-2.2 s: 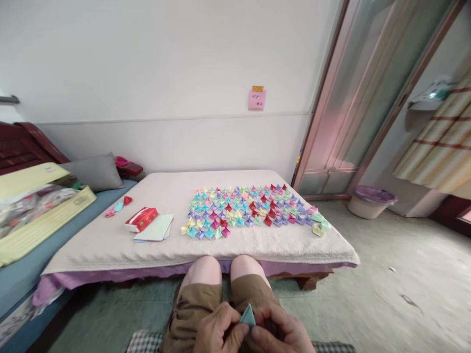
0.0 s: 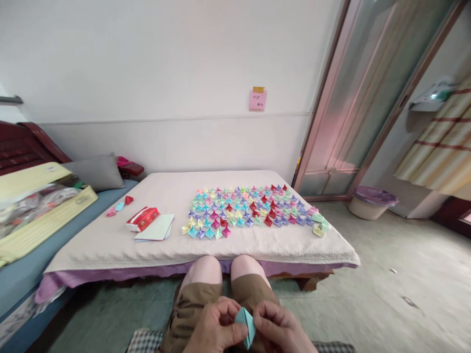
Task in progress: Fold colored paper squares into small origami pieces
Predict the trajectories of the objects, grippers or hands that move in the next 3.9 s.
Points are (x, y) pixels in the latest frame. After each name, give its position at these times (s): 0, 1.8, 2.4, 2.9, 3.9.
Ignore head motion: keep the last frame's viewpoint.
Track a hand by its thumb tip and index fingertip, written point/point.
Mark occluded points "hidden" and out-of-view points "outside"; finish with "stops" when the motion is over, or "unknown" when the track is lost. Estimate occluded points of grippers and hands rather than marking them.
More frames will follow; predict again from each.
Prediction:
left hand: (248, 327)/(242, 329) (247, 326)/(242, 315) (247, 326)/(246, 316) (250, 324)/(247, 327) (249, 320)/(249, 331)
right hand: (252, 316)/(259, 329) (258, 320)/(260, 314) (255, 323)/(256, 313) (250, 323)/(253, 328) (255, 322)/(255, 329)

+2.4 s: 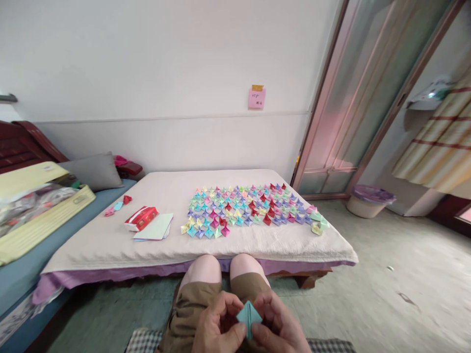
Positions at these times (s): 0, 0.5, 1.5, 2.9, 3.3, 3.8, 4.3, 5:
left hand: (246, 325)/(245, 315) (249, 323)/(246, 326) (248, 320)/(249, 330) (241, 325)/(251, 342) (237, 321)/(249, 330) (244, 308)/(246, 310) (247, 307)/(244, 326) (252, 311)/(244, 331)
right hand: (254, 322)/(256, 312) (250, 322)/(252, 327) (255, 321)/(254, 328) (252, 325)/(259, 335) (250, 314)/(253, 329) (256, 309)/(260, 329) (253, 304)/(258, 326) (253, 315)/(252, 310)

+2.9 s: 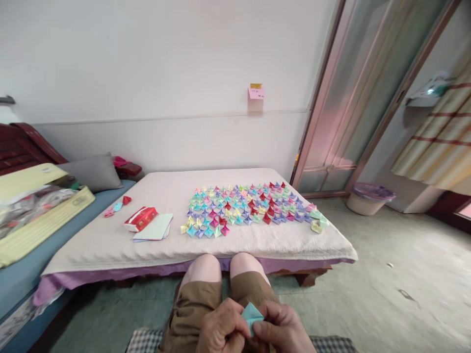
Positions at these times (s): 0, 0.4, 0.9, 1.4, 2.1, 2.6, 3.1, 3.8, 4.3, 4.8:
teal origami paper: (252, 316) (249, 310) (253, 309) (250, 310) (250, 312) (247, 316) (252, 317) (250, 316) (245, 302) (256, 324)
left hand: (240, 324)/(250, 340) (236, 320)/(248, 329) (242, 307)/(245, 308) (246, 306)/(244, 325) (251, 310)/(243, 330) (247, 309)/(240, 331) (251, 317)/(242, 340) (249, 317)/(237, 339) (245, 306)/(243, 321) (252, 322)/(251, 341)
right hand: (251, 324)/(258, 334) (249, 313)/(253, 328) (254, 308)/(259, 328) (252, 303)/(257, 324) (252, 314)/(251, 309) (253, 315)/(249, 329) (256, 312)/(261, 326) (251, 315)/(257, 330) (254, 310)/(248, 323) (257, 331)/(254, 329)

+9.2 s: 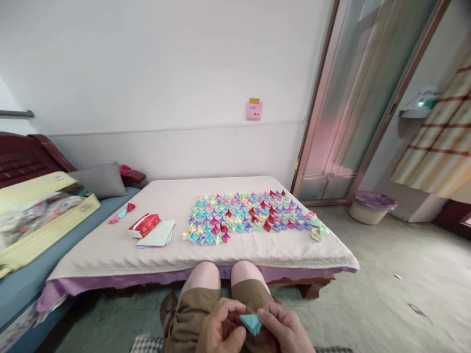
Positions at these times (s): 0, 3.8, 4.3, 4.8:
teal origami paper: (251, 323) hidden (241, 251) (235, 236)

